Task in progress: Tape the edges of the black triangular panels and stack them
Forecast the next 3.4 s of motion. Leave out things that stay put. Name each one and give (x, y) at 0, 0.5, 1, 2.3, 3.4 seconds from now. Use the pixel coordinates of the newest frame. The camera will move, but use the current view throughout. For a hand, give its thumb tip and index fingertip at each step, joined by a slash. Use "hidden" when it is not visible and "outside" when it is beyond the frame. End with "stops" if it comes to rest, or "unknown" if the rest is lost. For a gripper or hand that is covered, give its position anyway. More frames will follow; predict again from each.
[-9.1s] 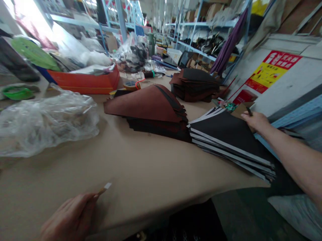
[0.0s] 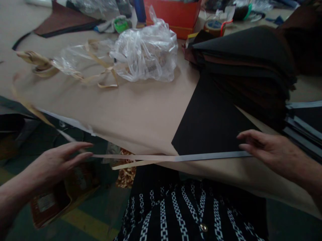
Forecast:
black triangular panel with brown back: (214, 124) (214, 124) (214, 124) (214, 124) (216, 152)
long tape strip with tan backing: hidden (169, 161) (176, 160) (182, 155) (188, 132)
yellow-handled blade: hidden (186, 152) (189, 161) (232, 146) (271, 157)

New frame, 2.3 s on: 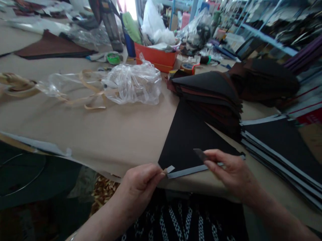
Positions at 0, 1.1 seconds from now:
black triangular panel with brown back: (191, 141) (196, 164)
long tape strip with tan backing: (167, 171) (172, 148)
yellow-handled blade: (206, 157) (236, 164)
left hand: (164, 173)/(159, 185) (172, 147)/(168, 153)
right hand: (206, 161)/(200, 153) (227, 169)/(220, 166)

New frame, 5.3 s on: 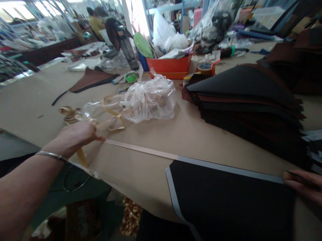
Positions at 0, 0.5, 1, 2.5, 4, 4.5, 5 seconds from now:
black triangular panel with brown back: (231, 201) (231, 201) (231, 201) (231, 201) (214, 201) hidden outside
long tape strip with tan backing: (136, 148) (130, 147) (129, 148) (126, 147) (164, 144) hidden hidden
yellow-handled blade: hidden hidden (294, 175) (183, 172) outside hidden outside
left hand: (106, 138)/(92, 136) (98, 138)/(89, 142) (99, 136)/(87, 140) (169, 155)/(167, 148) (163, 149)/(159, 151) unknown

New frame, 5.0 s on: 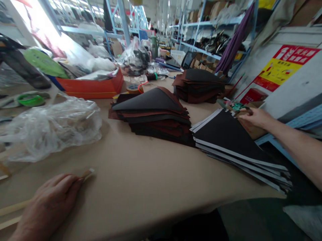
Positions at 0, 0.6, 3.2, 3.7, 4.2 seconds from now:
black triangular panel: (148, 100) (144, 102) (144, 159) stops
long tape strip with tan backing: hidden (86, 177) (141, 193) stops
yellow-handled blade: (246, 112) hidden (208, 171) (206, 174) (196, 168)
right hand: (232, 115)/(234, 116) (171, 111)/(169, 109) (204, 178)/(206, 182) (203, 178)/(204, 182) (195, 179)/(193, 180)

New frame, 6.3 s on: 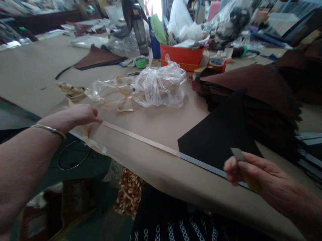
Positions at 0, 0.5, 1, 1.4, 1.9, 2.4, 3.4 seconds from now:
black triangular panel: (224, 137) (224, 137) (224, 137) (224, 137) (224, 137) (224, 137) (243, 202)
long tape strip with tan backing: (143, 139) (142, 138) (132, 134) (131, 134) (132, 146) (130, 144) (154, 161)
yellow-handled blade: (245, 169) (196, 151) (185, 169) (185, 170) (186, 176) (268, 150) outside
right hand: (237, 164)/(228, 169) (194, 145)/(191, 147) (183, 160)/(179, 144) (183, 160)/(178, 151) (183, 162)/(177, 152) (265, 143)/(258, 145) outside

